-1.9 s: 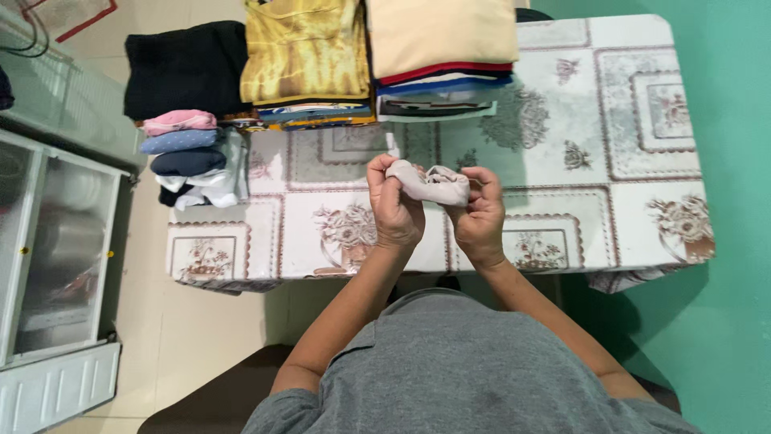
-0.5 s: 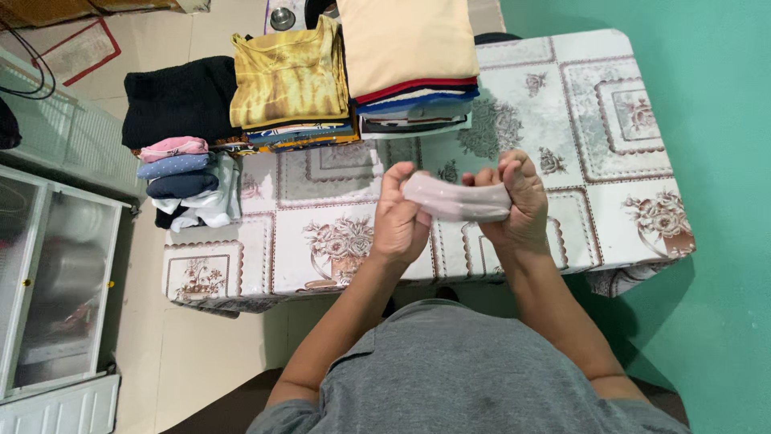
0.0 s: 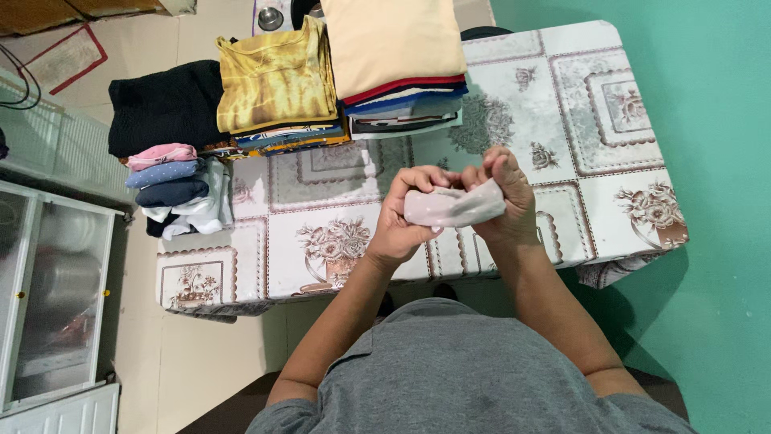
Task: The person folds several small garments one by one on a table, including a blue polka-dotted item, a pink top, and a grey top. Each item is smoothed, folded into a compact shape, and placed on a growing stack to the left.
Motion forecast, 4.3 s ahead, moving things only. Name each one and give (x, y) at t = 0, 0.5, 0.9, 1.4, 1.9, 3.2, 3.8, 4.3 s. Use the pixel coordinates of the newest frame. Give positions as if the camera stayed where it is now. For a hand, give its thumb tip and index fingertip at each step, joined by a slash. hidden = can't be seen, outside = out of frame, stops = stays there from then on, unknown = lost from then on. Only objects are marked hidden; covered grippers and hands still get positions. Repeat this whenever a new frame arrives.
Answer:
pale pinkish-grey underwear: (453, 207) (436, 202) (422, 194) (445, 200) (452, 191) (445, 194) (441, 199) (433, 191)
left hand: (439, 231)/(428, 188) (429, 215)/(416, 181) (413, 185)/(396, 172) (423, 197)/(415, 178) (415, 187)/(415, 174) (421, 207)/(393, 177) (394, 172)/(407, 172) (413, 189)/(394, 171)
right hand: (506, 159)/(491, 164) (484, 167)/(474, 166) (460, 192)/(455, 164) (477, 182)/(456, 175) (492, 173)/(483, 178) (483, 186)/(488, 167) (496, 175)/(473, 174) (458, 205)/(464, 195)

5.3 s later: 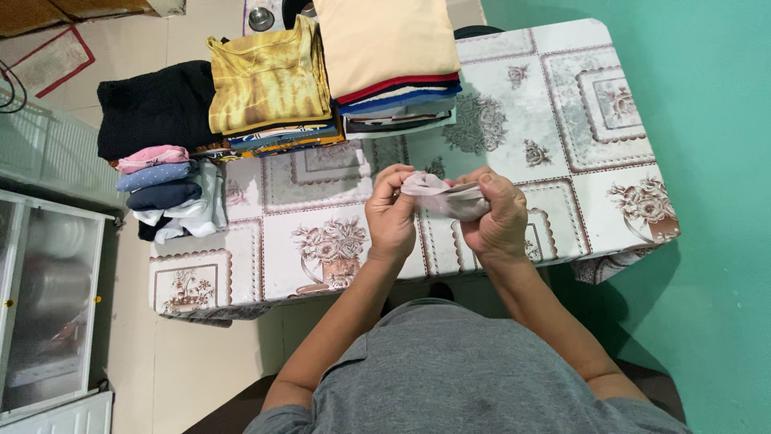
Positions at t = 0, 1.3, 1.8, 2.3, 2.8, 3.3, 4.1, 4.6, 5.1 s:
pale pinkish-grey underwear: (446, 198) (445, 195) (441, 197) (450, 196) (448, 203) (452, 200) (432, 201) (433, 202) (429, 213)
left hand: (415, 186)/(414, 176) (411, 184)/(410, 174) (398, 182)/(403, 187) (424, 181)/(428, 176) (429, 199)/(424, 199) (416, 195)/(416, 186) (414, 199)/(412, 179) (414, 199)/(417, 200) (402, 187)/(403, 184)
right hand: (490, 180)/(480, 192) (488, 184)/(485, 205) (489, 198)/(482, 208) (507, 182)/(491, 203) (493, 185)/(481, 193) (493, 179)/(488, 188) (468, 229)/(465, 226) (454, 219)/(458, 208) (451, 234)/(461, 231)

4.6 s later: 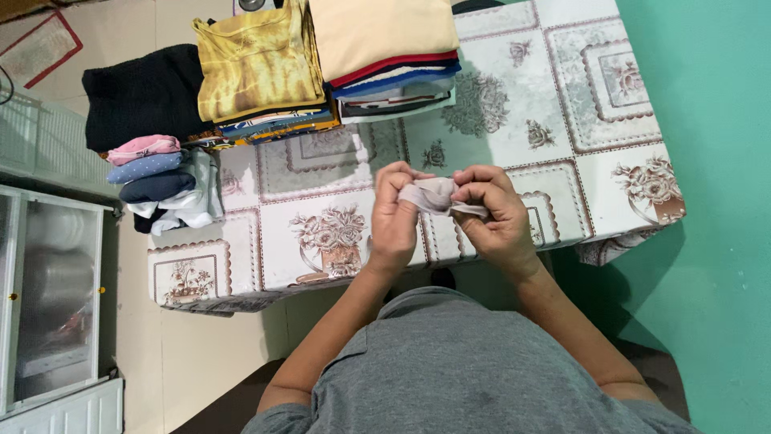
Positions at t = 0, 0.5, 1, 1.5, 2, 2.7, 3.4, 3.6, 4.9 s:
pale pinkish-grey underwear: (431, 195) (428, 206) (423, 210) (427, 197) (423, 201) (432, 208) (420, 225) (419, 219) (440, 213)
left hand: (411, 193)/(414, 193) (399, 179)/(399, 176) (377, 175)/(379, 175) (410, 200)/(404, 187) (397, 191)/(397, 179) (409, 205)/(406, 200) (401, 207)/(416, 209) (391, 201)/(406, 197) (433, 204)/(440, 202)
right hand: (454, 213)/(457, 202) (451, 228)/(461, 225) (457, 232)/(462, 231) (459, 206)/(462, 200) (456, 197)/(456, 194) (459, 194)/(465, 190) (439, 210)/(437, 208) (444, 199)/(426, 202) (463, 180)/(465, 176)

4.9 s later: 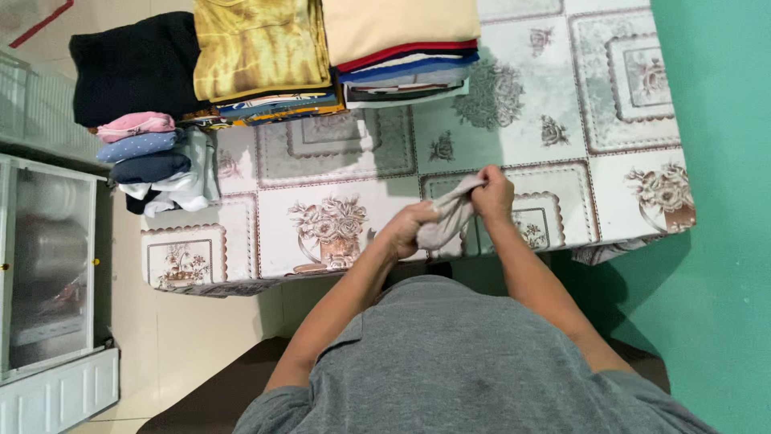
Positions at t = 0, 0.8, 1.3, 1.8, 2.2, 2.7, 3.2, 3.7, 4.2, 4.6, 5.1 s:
pale pinkish-grey underwear: (448, 215) (432, 205) (452, 174) (440, 139) (428, 154) (429, 84) (447, 167) (432, 130) (427, 162) stops
left hand: (442, 207)/(450, 204) (374, 188)/(366, 180) (393, 151)/(386, 148) (359, 122)/(358, 127) (343, 133)/(340, 123) (324, 99)/(327, 84) (343, 124)/(350, 115) (362, 187)/(366, 179) (368, 205)/(369, 204) (363, 200)/(362, 200) (413, 210)/(426, 195)
right hand: (476, 179)/(478, 176) (492, 198)/(486, 191) (517, 128)/(515, 134) (526, 107)/(523, 108) (519, 121)/(521, 114) (547, 66)/(546, 55) (551, 90)/(543, 80) (527, 160)/(523, 151) (498, 199)/(502, 195) (499, 180)/(505, 181) (461, 196)/(457, 185)

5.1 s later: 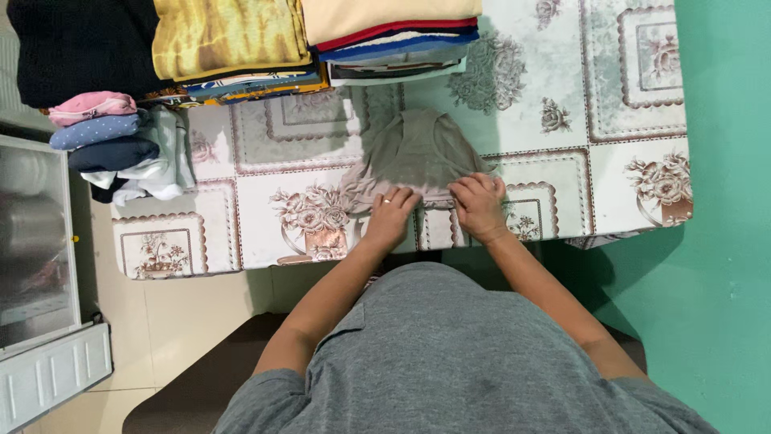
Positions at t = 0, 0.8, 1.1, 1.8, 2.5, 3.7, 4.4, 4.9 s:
left hand: (403, 212)/(418, 196) (389, 210)/(394, 200) (371, 212)/(377, 199) (358, 183)/(361, 175) (362, 196)/(367, 186) (409, 204)/(409, 179) (381, 183)/(386, 179) (381, 198)/(385, 191)
right hand: (456, 200)/(452, 188) (466, 212)/(467, 196) (478, 203)/(476, 194) (483, 174)/(488, 171) (486, 193)/(476, 182) (425, 203)/(435, 206) (469, 179)/(464, 167) (467, 180)/(470, 181)

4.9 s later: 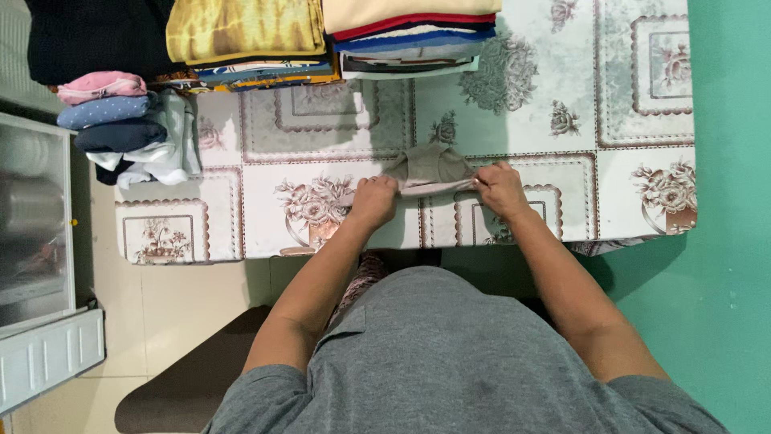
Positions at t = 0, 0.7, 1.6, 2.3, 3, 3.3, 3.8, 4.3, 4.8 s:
pale pinkish-grey underwear: (431, 171) (432, 176) (428, 172) (436, 169) (449, 177) (448, 190) (452, 197) (451, 187) (453, 187)
left hand: (387, 195)/(391, 189) (403, 198)/(415, 179) (408, 172)/(401, 171) (409, 169)/(407, 158) (441, 175)/(443, 159) (458, 185)/(468, 172) (470, 166)/(485, 140) (431, 212)/(447, 169) (422, 211)/(437, 154)
right hand: (476, 181)/(478, 182) (449, 195)/(446, 180) (453, 166)/(447, 157) (457, 182)/(468, 150) (455, 187)/(478, 156) (458, 186)/(472, 155) (462, 188)/(466, 171) (468, 165)/(472, 171) (464, 174)/(466, 166)

